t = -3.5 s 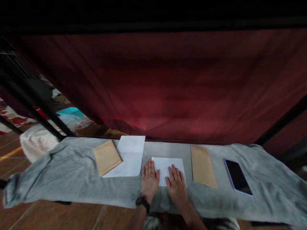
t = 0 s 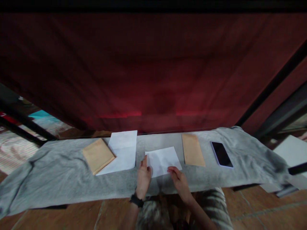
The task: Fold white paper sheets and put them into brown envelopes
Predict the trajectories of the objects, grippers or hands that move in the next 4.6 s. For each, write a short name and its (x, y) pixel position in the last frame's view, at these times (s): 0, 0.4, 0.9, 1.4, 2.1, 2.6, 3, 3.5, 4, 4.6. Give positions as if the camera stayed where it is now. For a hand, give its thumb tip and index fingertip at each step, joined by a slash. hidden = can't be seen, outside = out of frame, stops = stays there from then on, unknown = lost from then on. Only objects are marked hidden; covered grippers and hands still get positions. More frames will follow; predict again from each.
left hand: (147, 168)/(146, 156) (161, 167)/(161, 158) (158, 168)/(159, 158) (163, 162)/(162, 154) (157, 166)/(154, 156) (168, 174)/(163, 160) (167, 174)/(163, 161) (161, 170)/(162, 160) (157, 160)/(155, 151) (155, 162)/(151, 154)
right hand: (171, 172)/(167, 169) (168, 170)/(165, 161) (159, 160)/(158, 153) (167, 160)/(167, 152) (167, 160)/(167, 152) (165, 155)/(163, 149) (167, 154)/(165, 149) (165, 162)/(164, 154) (166, 162)/(166, 153) (162, 160)/(163, 152)

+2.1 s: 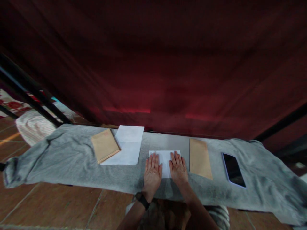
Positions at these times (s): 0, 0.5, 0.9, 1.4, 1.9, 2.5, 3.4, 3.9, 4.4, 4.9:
left hand: (160, 167)/(158, 156) (170, 178)/(167, 163) (169, 178)/(167, 163) (163, 173)/(166, 162) (160, 161)/(159, 151) (158, 163)/(155, 153) (160, 164)/(155, 153) (167, 167)/(167, 158) (164, 163)/(162, 153) (156, 170)/(152, 159)
right hand: (171, 163)/(172, 154) (169, 157)/(168, 150) (172, 156)/(170, 151) (168, 164)/(168, 156) (169, 164)/(171, 155) (165, 161)/(167, 153) (169, 172)/(172, 163) (173, 174)/(176, 165) stops

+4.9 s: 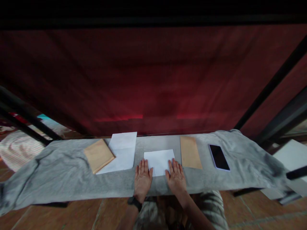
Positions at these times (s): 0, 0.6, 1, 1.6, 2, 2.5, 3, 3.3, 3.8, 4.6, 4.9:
folded white paper sheet: (160, 163) (159, 163) (159, 163) (158, 163) (159, 163) (160, 163) (160, 163) (160, 163) (160, 163) (155, 146) (160, 166)
left hand: (151, 170)/(147, 161) (162, 179)/(163, 168) (161, 179)/(162, 168) (162, 178)/(162, 167) (162, 178)/(162, 167) (161, 179)/(158, 168) (160, 173)/(157, 164) (161, 165)/(158, 156) (148, 165)/(146, 160) (146, 159)/(148, 158) (155, 183)/(160, 181)
right hand: (168, 171)/(170, 161) (166, 170)/(167, 161) (159, 160)/(158, 154) (167, 159)/(171, 152) (168, 165)/(172, 157) (169, 181)/(170, 170) (169, 181)/(170, 170) (169, 182)/(170, 170) (169, 181)/(170, 169) (176, 179)/(176, 167) (178, 182)/(174, 169)

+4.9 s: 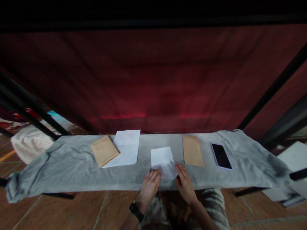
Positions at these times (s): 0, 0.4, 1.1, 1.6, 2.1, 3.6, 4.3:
left hand: (158, 179)/(162, 177) (154, 182)/(159, 178) (152, 164)/(153, 167) (152, 158)/(152, 159) (152, 158)/(152, 158) (156, 163)/(155, 153) (165, 166)/(165, 157)
right hand: (180, 178)/(176, 166) (179, 179)/(174, 177) (174, 162)/(173, 162) (172, 157)/(172, 156) (165, 160)/(165, 153) (159, 162)/(159, 154) (167, 162)/(166, 154)

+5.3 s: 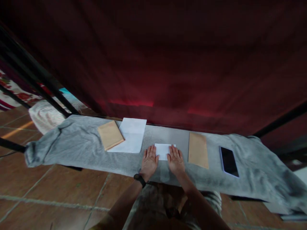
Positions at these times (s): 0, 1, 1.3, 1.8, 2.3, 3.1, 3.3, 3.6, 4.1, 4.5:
left hand: (158, 156)/(156, 147) (160, 156)/(162, 147) (161, 154)/(161, 146) (160, 152)/(156, 144) (169, 157)/(167, 148) (162, 157)/(162, 148) (163, 158)/(162, 149) (160, 161)/(161, 154) (158, 161)/(164, 157) (160, 159)/(164, 158)
right hand: (169, 156)/(170, 147) (162, 154)/(163, 147) (169, 153)/(170, 146) (171, 155)/(174, 147) (172, 156)/(174, 148) (169, 155)/(169, 148) (168, 158)/(168, 150) (172, 161)/(172, 153) (174, 163)/(173, 154) (177, 161)/(176, 154)

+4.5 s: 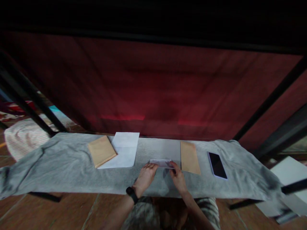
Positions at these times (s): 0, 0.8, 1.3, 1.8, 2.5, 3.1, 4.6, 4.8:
left hand: (154, 170)/(159, 169) (150, 165)/(150, 155) (157, 166)/(158, 159) (159, 169)/(161, 159) (153, 166)/(152, 158) (162, 164)/(161, 157) (162, 173)/(161, 163) (163, 177)/(162, 165)
right hand: (171, 170)/(170, 163) (170, 164)/(170, 162) (169, 165)/(169, 161) (161, 165)/(160, 159) (164, 167)/(166, 158) stops

